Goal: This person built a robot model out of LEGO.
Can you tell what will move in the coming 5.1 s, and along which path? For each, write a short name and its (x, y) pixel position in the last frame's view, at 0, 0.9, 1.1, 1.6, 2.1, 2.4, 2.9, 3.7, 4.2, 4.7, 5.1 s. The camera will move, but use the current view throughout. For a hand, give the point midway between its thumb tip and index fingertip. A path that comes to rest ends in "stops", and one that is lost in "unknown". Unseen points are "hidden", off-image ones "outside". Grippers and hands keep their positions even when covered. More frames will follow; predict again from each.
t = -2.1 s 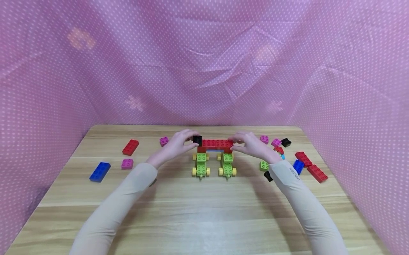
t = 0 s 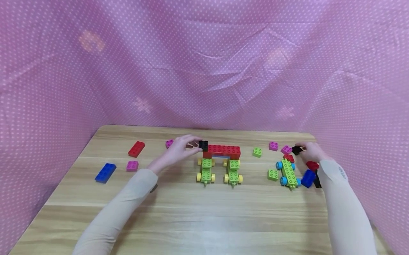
black square LEGO brick: (297, 150) (302, 149) (302, 147) (289, 144) (268, 143) (259, 143) (249, 145) (242, 147) stops
right hand: (295, 149) (299, 151) (299, 148) (286, 144) (266, 144) (256, 144) (247, 146) (241, 148) stops

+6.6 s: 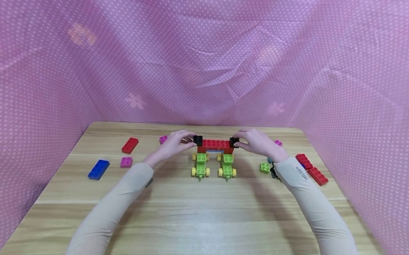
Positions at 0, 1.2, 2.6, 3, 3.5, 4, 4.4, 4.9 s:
left hand: (194, 140) (194, 140) (194, 140) (194, 140) (182, 141) (178, 146) (177, 147) (175, 150)

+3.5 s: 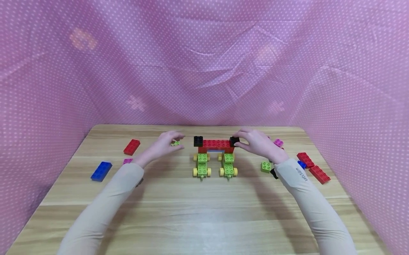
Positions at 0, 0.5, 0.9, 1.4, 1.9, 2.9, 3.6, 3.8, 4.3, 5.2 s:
lime green square LEGO brick: (175, 143) (176, 147) (177, 148) (177, 150) (178, 151) (176, 145) (188, 126) (198, 126) (212, 134) (212, 140)
left hand: (182, 141) (179, 147) (178, 148) (175, 150) (174, 151) (172, 146) (184, 127) (194, 128) (207, 134) (208, 140)

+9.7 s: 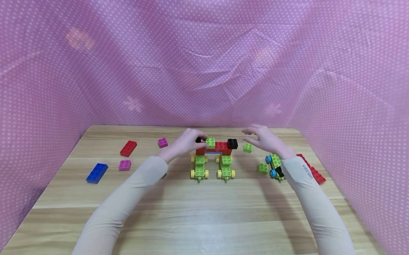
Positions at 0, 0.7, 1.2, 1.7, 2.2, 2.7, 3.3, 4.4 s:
lime green square LEGO brick: (247, 147) (247, 147) (248, 148) (249, 148) (249, 140) (243, 133) (230, 135) (220, 143)
right hand: (239, 136) (245, 143) (246, 149) (247, 147) (247, 140) (241, 133) (228, 136) (218, 143)

